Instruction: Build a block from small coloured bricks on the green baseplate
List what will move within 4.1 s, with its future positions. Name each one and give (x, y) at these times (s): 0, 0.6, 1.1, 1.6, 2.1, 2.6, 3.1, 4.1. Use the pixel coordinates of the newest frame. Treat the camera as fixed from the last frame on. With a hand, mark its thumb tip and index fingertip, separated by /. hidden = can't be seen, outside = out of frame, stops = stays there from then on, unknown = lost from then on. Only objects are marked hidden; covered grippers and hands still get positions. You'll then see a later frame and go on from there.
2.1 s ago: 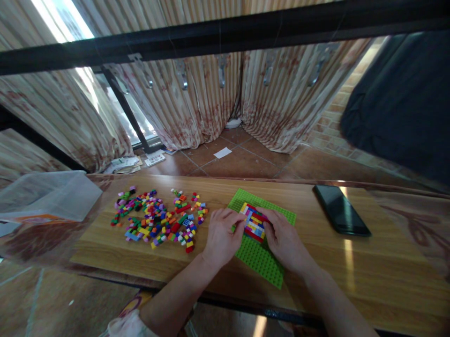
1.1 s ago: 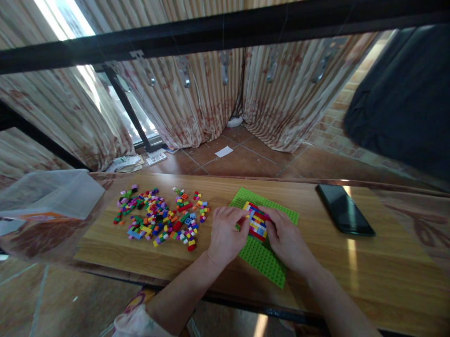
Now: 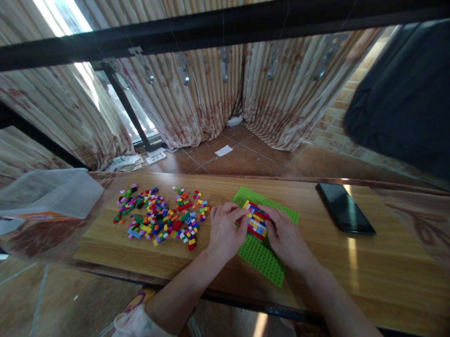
left hand: (245, 218)/(250, 214) (244, 218)/(244, 223) (245, 218)/(244, 219) (244, 217)/(245, 221) (246, 216)/(245, 217) (242, 216)/(244, 216) (244, 216)/(247, 215) (196, 211)/(205, 209)
right hand: (266, 221)/(256, 207) (267, 220)/(256, 208) (266, 221)/(256, 208) (266, 220)/(257, 208) (267, 220)/(257, 208) (266, 220)/(257, 209) (267, 222)/(260, 210) (265, 220)/(267, 212)

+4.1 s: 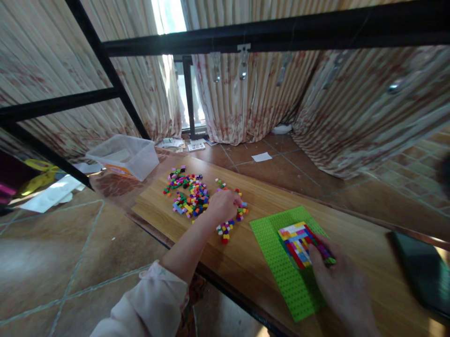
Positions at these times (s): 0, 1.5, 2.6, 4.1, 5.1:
left hand: (234, 207)/(242, 208) (289, 233)/(291, 237) stops

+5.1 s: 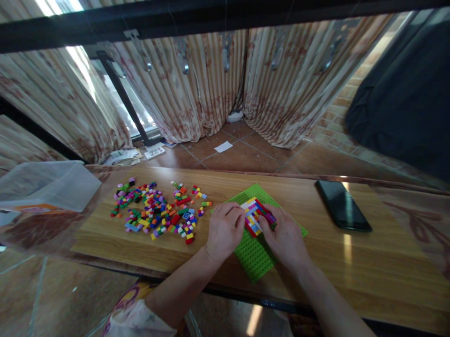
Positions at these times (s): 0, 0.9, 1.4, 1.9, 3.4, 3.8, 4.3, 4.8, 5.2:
left hand: (243, 214)/(245, 217) (208, 199)/(215, 197) (196, 204)/(203, 208) (203, 206)/(208, 208) (238, 218)/(241, 217) (244, 220)/(245, 219) (246, 219)/(246, 220) (248, 223)/(248, 219) (245, 220)/(245, 219)

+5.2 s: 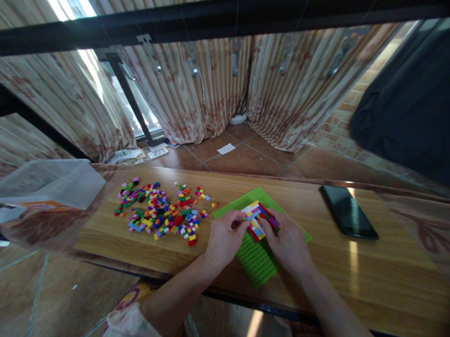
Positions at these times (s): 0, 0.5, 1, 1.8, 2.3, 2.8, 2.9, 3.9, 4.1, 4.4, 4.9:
long red brick: (186, 203) (186, 203) (186, 203) (186, 203) (186, 203) (186, 203) (186, 203) (192, 196) (193, 195) (228, 217) hidden
left hand: (248, 223)/(248, 221) (248, 222)/(249, 223) (248, 227)/(248, 225) (239, 224)/(247, 211) (237, 223)/(247, 208) (244, 232)/(244, 206) (245, 234)/(245, 207) (186, 205)/(187, 206) (193, 198)/(192, 198) (211, 204)/(213, 206) (207, 213)/(211, 210)
right hand: (261, 220)/(263, 212) (261, 219)/(263, 212) (261, 220)/(263, 211) (270, 216)/(270, 213) (272, 216)/(271, 211) (266, 217)/(270, 214) stops

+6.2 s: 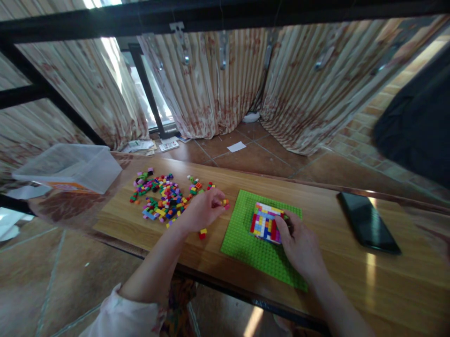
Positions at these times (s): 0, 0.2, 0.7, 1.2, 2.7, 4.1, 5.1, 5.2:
long red brick: (226, 206) (228, 210) (250, 216) (257, 219) (268, 216) (269, 219) (264, 215) (263, 215)
light blue brick: hidden hidden hidden hidden hidden hidden (229, 206) (247, 213)
left hand: (222, 211)/(223, 205) (233, 207)/(234, 202) (256, 210)/(253, 213) (261, 208)/(256, 220) (261, 214)/(260, 216) (226, 191)/(229, 195) (228, 210)/(230, 210) (244, 216)/(246, 215)
right hand: (279, 217)/(279, 214) (278, 217)/(278, 213) (283, 218)/(280, 210) (269, 224)/(264, 219) (278, 214)/(279, 207) (266, 228)/(281, 205) (260, 230)/(272, 206) (260, 229)/(272, 205)

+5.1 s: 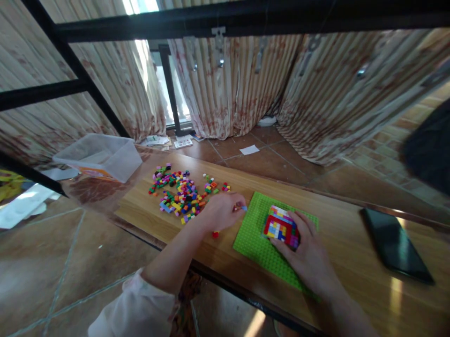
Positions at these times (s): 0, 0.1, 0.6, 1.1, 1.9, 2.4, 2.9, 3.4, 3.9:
light blue brick: (244, 208) (262, 217) (283, 227) (285, 230) (285, 225) stops
dark green brick: hidden (212, 202) (212, 202) (212, 202) (212, 202) (212, 202) (212, 204) (212, 206) (238, 202)
left hand: (243, 211)/(244, 212) (259, 219)/(261, 218) (278, 229)/(286, 230) (285, 231)/(283, 235) (284, 229)/(282, 234) (284, 229)/(282, 234) (235, 188)/(241, 189) (206, 205)/(214, 205) (234, 205)/(237, 205)

